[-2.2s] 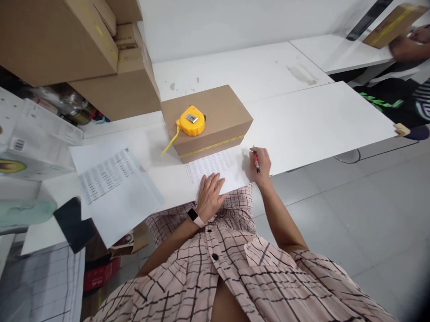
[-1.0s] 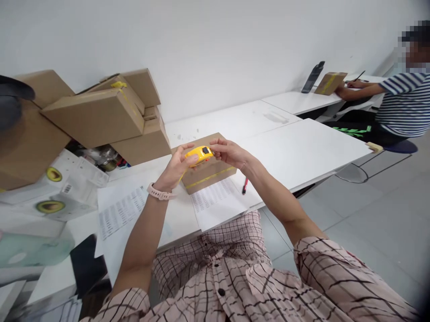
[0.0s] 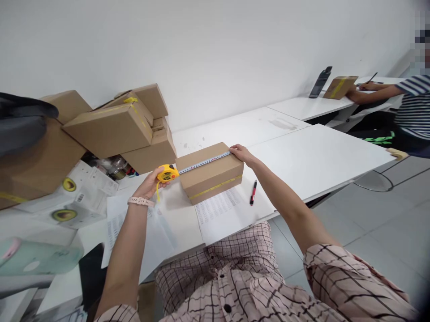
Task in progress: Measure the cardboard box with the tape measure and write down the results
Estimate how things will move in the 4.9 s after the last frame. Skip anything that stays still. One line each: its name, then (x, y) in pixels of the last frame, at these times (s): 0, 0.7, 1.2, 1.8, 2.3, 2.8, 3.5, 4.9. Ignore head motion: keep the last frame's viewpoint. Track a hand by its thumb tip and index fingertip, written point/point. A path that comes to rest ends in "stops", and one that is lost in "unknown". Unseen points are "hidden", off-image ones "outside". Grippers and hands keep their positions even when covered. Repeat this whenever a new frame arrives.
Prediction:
yellow tape measure: (168, 174) (185, 197) (232, 199) (209, 209) (173, 189) (208, 197) (227, 215) (233, 260)
cardboard box with yellow tape stripe: (210, 173) (210, 173) (210, 173) (210, 173) (209, 171) (204, 164) (200, 165) (209, 176)
left hand: (167, 167)/(170, 168) (188, 199)/(191, 187) (231, 191)/(231, 192) (216, 209)/(208, 198) (179, 185)/(174, 181) (218, 202)/(207, 189) (238, 219)/(228, 206) (241, 276)/(233, 239)
right hand: (230, 150)/(231, 151) (226, 137)/(228, 143) (202, 147)/(204, 150) (223, 129)/(218, 136) (226, 149)/(227, 150) (217, 136)/(215, 145) (204, 137)/(213, 143) (274, 172)/(254, 172)

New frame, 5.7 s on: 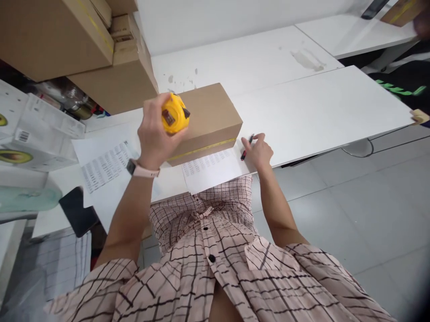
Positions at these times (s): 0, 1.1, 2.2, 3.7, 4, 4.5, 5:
red and black pen: (247, 148) (242, 154) (240, 152) (243, 152) stops
left hand: (189, 128)/(169, 104) (227, 180)/(230, 171) stops
right hand: (245, 141)/(253, 140) (224, 154)/(228, 158) (225, 153)/(232, 159) stops

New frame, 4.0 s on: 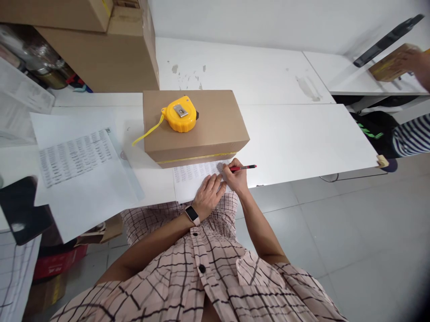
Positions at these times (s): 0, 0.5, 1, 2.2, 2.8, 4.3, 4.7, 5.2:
yellow tape measure: (181, 115) (181, 115) (181, 115) (181, 115) (201, 139) (124, 111) (182, 191) (205, 173)
red and black pen: (241, 168) (242, 168) (242, 167) (247, 167) (255, 182) stops
left hand: (220, 191)/(224, 182) (220, 191)/(224, 183) (219, 192)/(224, 183) (226, 188)/(227, 176) (210, 145)/(199, 117) (111, 94)/(122, 101) (180, 212)/(187, 181) (213, 180)/(215, 170)
right hand: (224, 165)/(229, 172) (224, 165)/(230, 172) (225, 166)/(230, 172) (255, 166)/(249, 157) (258, 155)/(246, 148) (233, 112)/(235, 117) (221, 85)/(218, 91) (197, 90)/(197, 93)

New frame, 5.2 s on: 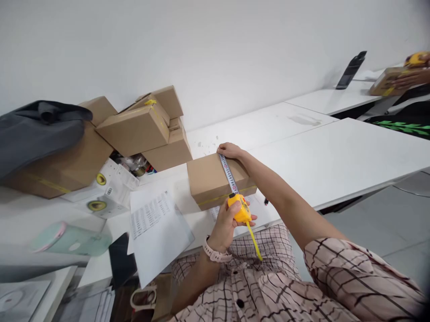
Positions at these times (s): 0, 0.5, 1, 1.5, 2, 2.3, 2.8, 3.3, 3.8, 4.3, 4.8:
yellow tape measure: (239, 208) (198, 218) (180, 181) (232, 206) (232, 212) (234, 212) (224, 235) (250, 261) (237, 234) (202, 175) (211, 164)
cardboard box with yellow tape stripe: (220, 180) (220, 180) (216, 170) (211, 164) (210, 164) (210, 166) (211, 177) (217, 165) stops
left hand: (240, 199)/(243, 198) (211, 218)/(193, 206) (184, 176)/(179, 175) (241, 209)/(231, 197) (242, 215)/(234, 204) (244, 218)/(233, 203) (238, 243)/(219, 220) (264, 283)/(250, 243) (247, 246)/(227, 213) (218, 186)/(209, 168) (225, 179)/(215, 158)
right hand: (218, 152)/(218, 154) (258, 143)/(252, 149) (231, 140)/(235, 146) (221, 133)/(222, 144) (214, 138)/(222, 145) (213, 139)/(222, 144) (223, 160)/(226, 161) (278, 170)/(269, 173) (249, 211)/(242, 209) (241, 218)/(237, 207) (239, 226)/(235, 213)

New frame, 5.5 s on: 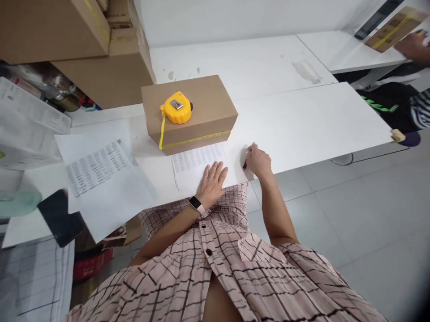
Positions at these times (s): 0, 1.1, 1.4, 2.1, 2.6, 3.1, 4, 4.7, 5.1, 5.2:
red and black pen: (247, 161) (236, 153) (236, 153) (234, 154) (235, 154) stops
right hand: (251, 153)/(248, 150) (223, 152)/(227, 153) (223, 153)/(227, 157) (224, 154)/(228, 158) stops

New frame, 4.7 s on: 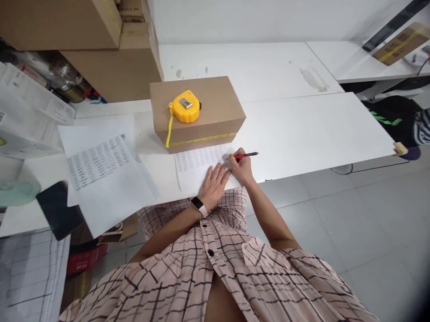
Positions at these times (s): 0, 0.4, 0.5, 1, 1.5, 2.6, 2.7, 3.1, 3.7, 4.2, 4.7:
yellow tape measure: (186, 107) (186, 107) (186, 107) (186, 107) (186, 107) (124, 104) (109, 106) (125, 111) (138, 108) (210, 166) (211, 165)
red and black pen: (243, 156) (243, 156) (243, 156) (243, 164) (247, 172) stops
left hand: (225, 187)/(230, 170) (226, 188)/(230, 170) (225, 188)/(229, 170) (223, 192)/(228, 174) (221, 177)/(221, 159) (108, 91)/(121, 96) (92, 89)/(109, 99) (113, 99)/(125, 106) (124, 100)/(133, 101) (216, 175)/(217, 163) (217, 169)/(220, 162)
right hand: (230, 155)/(234, 160) (230, 155)/(235, 160) (230, 155)/(235, 160) (241, 157)/(239, 151) (252, 159)/(249, 148) (250, 90)/(256, 90) (249, 93)/(255, 95) (238, 105)/(238, 112) (242, 100)/(247, 114) (198, 76)/(203, 88) (196, 78)/(203, 91)

